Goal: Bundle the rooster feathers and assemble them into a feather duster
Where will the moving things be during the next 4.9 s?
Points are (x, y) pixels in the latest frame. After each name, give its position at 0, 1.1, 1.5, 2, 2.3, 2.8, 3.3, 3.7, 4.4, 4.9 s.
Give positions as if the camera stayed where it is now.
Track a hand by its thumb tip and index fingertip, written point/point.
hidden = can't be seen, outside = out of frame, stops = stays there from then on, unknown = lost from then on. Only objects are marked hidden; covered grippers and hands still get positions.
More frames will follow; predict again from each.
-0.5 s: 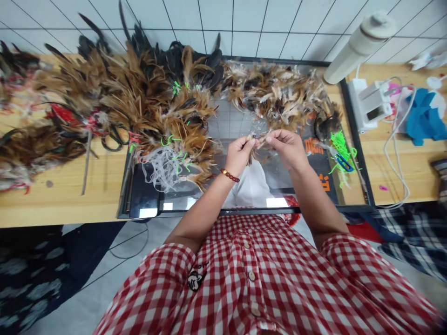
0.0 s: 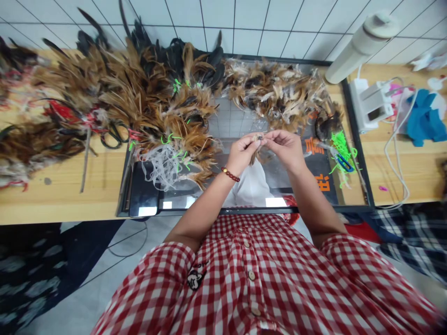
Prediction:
left hand: (264, 141)/(263, 143) (258, 133)/(257, 140) (266, 138)/(261, 144) (264, 138)/(261, 144) (267, 141)/(263, 146) (267, 143)/(263, 148) (261, 134)/(257, 145) (264, 145)/(265, 149) (268, 143)/(264, 150) (255, 134)/(254, 142)
right hand: (260, 142)/(264, 140) (275, 134)/(270, 134) (270, 138)/(268, 140) (267, 137)/(267, 142) (261, 138)/(263, 144) (264, 143)/(264, 143) (276, 155)/(271, 151) (274, 153)/(269, 155) (273, 138)/(273, 128) (294, 147)/(289, 145)

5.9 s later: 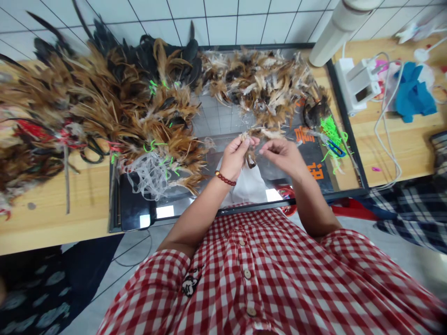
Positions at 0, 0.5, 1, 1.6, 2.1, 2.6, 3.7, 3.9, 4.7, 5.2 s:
small bunch of brown feathers: (247, 148) (240, 146) (247, 147) (234, 143) (238, 144) (249, 149) (251, 150) (251, 151) (248, 148) (245, 147)
left hand: (254, 133)/(252, 143) (246, 129)/(245, 139) (252, 135)/(251, 143) (233, 126)/(237, 133) (241, 128)/(241, 137) (256, 138)/(253, 147) (259, 141)/(253, 154) (258, 140)/(253, 150) (253, 136)/(252, 147) (248, 131)/(247, 142)
right hand: (258, 150)/(263, 152) (280, 131)/(280, 131) (258, 146)/(270, 136) (267, 147)/(272, 141) (265, 146)/(269, 152) (254, 153)/(254, 158) (258, 143)/(255, 148) (268, 132)/(261, 133) (253, 136)/(250, 137) (260, 127)/(259, 130)

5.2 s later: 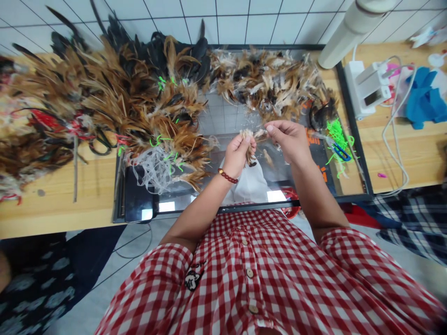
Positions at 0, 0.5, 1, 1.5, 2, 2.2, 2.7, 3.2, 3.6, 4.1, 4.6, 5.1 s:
slender cream and brown feather: (261, 133) (258, 134) (258, 137) (257, 137) (261, 150) (254, 148) hidden hidden hidden hidden hidden hidden
small tan feather: (267, 158) (267, 158) (267, 158) (267, 158) (267, 158) (267, 158) (267, 157) (259, 146) hidden hidden hidden hidden
right hand: (265, 127)/(264, 130) (261, 130)/(263, 129) (257, 136)/(260, 138) (260, 140)/(260, 130) (262, 138)/(263, 144) (260, 137)/(256, 142) (268, 158)/(273, 155) (262, 147)/(263, 152) (264, 144)/(258, 144) (264, 134)/(265, 139) (253, 140)/(252, 143) (261, 138)/(259, 138)

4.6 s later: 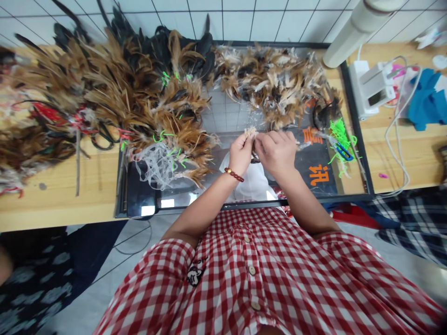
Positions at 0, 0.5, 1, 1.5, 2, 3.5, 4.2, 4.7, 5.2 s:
small bunch of brown feathers: (251, 143) (251, 142) (262, 156) (254, 145) (251, 142) (259, 146) (266, 151) (267, 160) (253, 145)
left hand: (255, 132)/(257, 139) (254, 126)/(254, 139) (277, 149)/(265, 159) (262, 129)/(254, 145) (259, 127)/(253, 143) (265, 135)/(260, 144) (274, 144)/(268, 152) (277, 147)/(271, 158) (259, 127)/(255, 142)
right hand: (257, 138)/(256, 141) (265, 136)/(262, 136) (271, 146)/(267, 147) (295, 134)/(294, 132) (299, 131)/(291, 134) (257, 141)/(268, 131) (276, 144)/(266, 135) (270, 147)/(270, 150) (279, 133)/(278, 133)

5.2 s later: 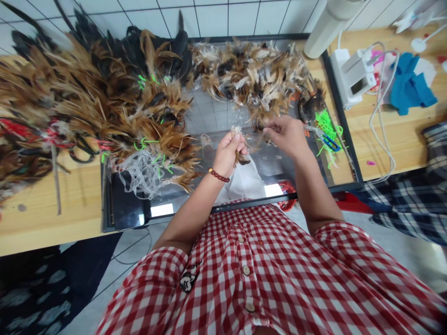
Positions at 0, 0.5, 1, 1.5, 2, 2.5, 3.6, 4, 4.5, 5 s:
small bunch of brown feathers: (239, 144) (238, 144) (246, 143) (243, 144) (249, 149) (230, 141) (229, 140) (239, 143) (222, 137) (223, 138)
curved dark feather: (259, 125) (258, 125) (241, 129) (240, 127) (241, 129) (245, 132) (230, 130) hidden hidden hidden
left hand: (243, 125)/(241, 141) (241, 126)/(241, 140) (252, 139)/(249, 149) (244, 135)/(247, 144) (258, 138)/(253, 148) (233, 123)/(235, 137) (232, 125)/(234, 138) (243, 130)/(242, 141) (220, 120)/(225, 134) (223, 119)/(226, 133)
right hand: (265, 129)/(265, 129) (266, 120)/(272, 125) (253, 149)/(253, 141) (261, 151)/(260, 153) (260, 139)/(252, 143) (258, 135)/(255, 135) (254, 148)/(252, 150) (249, 136)/(251, 143) (260, 140)/(255, 136) (249, 144)/(250, 145)

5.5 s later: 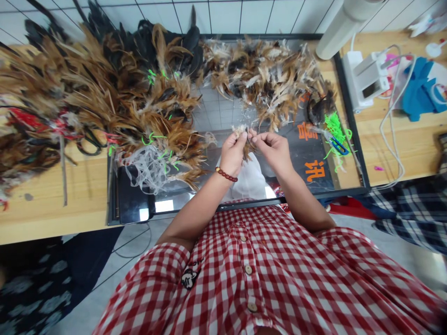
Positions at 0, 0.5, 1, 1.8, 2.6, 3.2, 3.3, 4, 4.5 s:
small bunch of brown feathers: (244, 141) (244, 142) (249, 144) (254, 146) (259, 158) (257, 151) (257, 151) (256, 151) (256, 160)
left hand: (248, 126)/(249, 136) (250, 128)/(249, 137) (256, 134)/(255, 141) (263, 137)/(261, 143) (273, 154)/(263, 163) (271, 143)/(263, 148) (268, 139)/(260, 150) (269, 141)/(260, 152) (273, 152)/(261, 157)
right hand: (251, 136)/(253, 144) (248, 145)/(256, 150) (261, 134)/(261, 134) (259, 135)/(259, 138) (265, 156)/(260, 147) (261, 141)/(260, 140) (261, 140)/(257, 137) (258, 140)/(259, 139) (265, 155)/(253, 141)

